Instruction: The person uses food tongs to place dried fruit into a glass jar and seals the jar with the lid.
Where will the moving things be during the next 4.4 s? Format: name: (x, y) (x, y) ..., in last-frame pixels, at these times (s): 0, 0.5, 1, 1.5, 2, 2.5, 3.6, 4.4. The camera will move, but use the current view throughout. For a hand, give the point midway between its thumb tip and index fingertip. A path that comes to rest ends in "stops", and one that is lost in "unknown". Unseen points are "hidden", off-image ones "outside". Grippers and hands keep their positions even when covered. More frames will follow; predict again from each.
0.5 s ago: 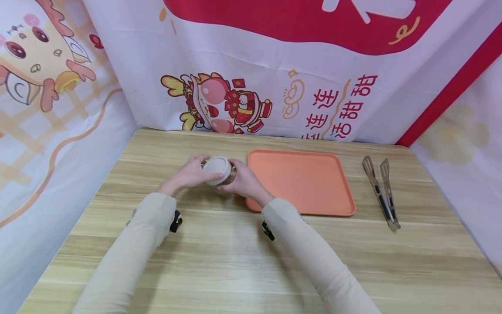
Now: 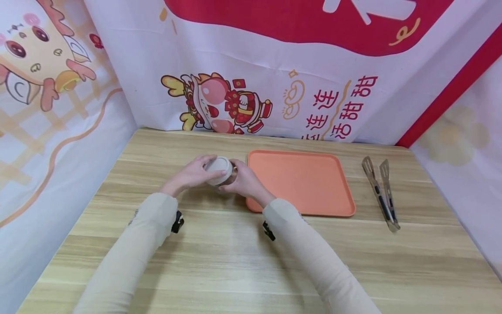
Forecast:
glass jar of dried fruit: (227, 178) (227, 178) (227, 178) (227, 178) (227, 177) (227, 178) (220, 185) (220, 187)
left hand: (217, 164) (214, 166) (217, 162) (214, 164) (215, 165) (213, 166) (207, 167) (207, 168)

